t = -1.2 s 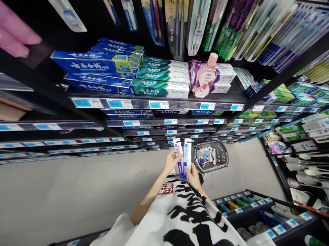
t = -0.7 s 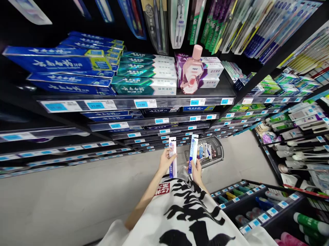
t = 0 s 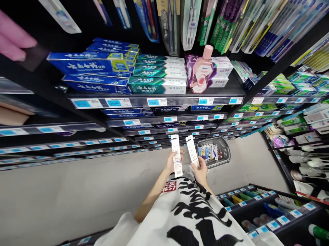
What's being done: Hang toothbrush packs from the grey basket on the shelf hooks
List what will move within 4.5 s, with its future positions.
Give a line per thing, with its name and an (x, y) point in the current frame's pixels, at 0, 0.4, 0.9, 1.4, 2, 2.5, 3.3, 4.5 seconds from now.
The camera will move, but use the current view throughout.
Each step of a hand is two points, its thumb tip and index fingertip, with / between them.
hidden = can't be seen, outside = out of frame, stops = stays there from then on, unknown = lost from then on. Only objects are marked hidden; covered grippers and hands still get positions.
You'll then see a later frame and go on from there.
pink toothbrush pack: (176, 155) (174, 157) (176, 157) (179, 159) (189, 154) (223, 140) (261, 150) hidden
light blue toothbrush pack: (193, 153) (194, 154) (196, 155) (196, 154) (199, 152) (230, 142) (267, 154) hidden
left hand: (178, 152)/(180, 148) (176, 153)/(178, 148) (175, 151)/(180, 149) (181, 152)/(178, 151) (194, 149)/(190, 145) (233, 136)/(223, 133) (270, 149)/(258, 145) unknown
right hand: (192, 163)/(197, 156) (197, 162)/(190, 163) (200, 162)/(192, 164) (200, 160)/(192, 161) (204, 157)/(197, 161) (233, 148)/(230, 156) (272, 160)/(263, 162) unknown

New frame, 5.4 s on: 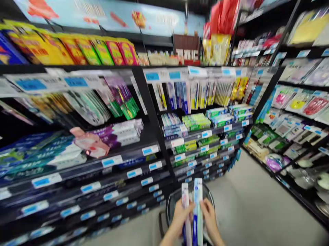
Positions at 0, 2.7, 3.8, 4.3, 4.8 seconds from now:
pink toothbrush pack: (186, 212) hidden hidden (162, 198) (167, 196)
light blue toothbrush pack: hidden (191, 95) (185, 98) stops

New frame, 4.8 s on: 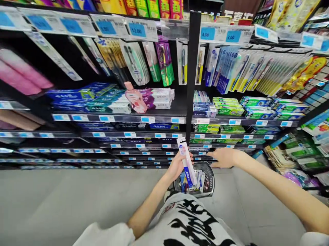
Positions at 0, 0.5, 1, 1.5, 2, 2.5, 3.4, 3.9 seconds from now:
pink toothbrush pack: (187, 162) (185, 164) (187, 165) (203, 135) (226, 96) (217, 73) (217, 72) (213, 72)
left hand: (187, 155)/(189, 148) (183, 154)/(187, 149) (182, 152)/(189, 151) (199, 127)/(203, 124) (196, 82)/(200, 66) (195, 83)/(206, 75) (195, 83)/(205, 76) (195, 84)/(206, 78)
right hand: (211, 165)/(207, 155) (207, 164)/(204, 155) (207, 166)/(204, 155) (205, 138)/(201, 126) (218, 80)/(222, 86) (213, 54)/(220, 54) (215, 50)/(219, 52) (212, 54)/(215, 53)

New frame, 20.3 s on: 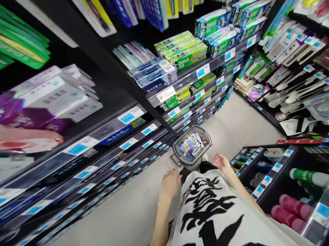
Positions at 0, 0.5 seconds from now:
left hand: (180, 177)/(178, 169) (206, 168)/(204, 162)
right hand: (216, 156)/(218, 155) (231, 150)/(233, 148)

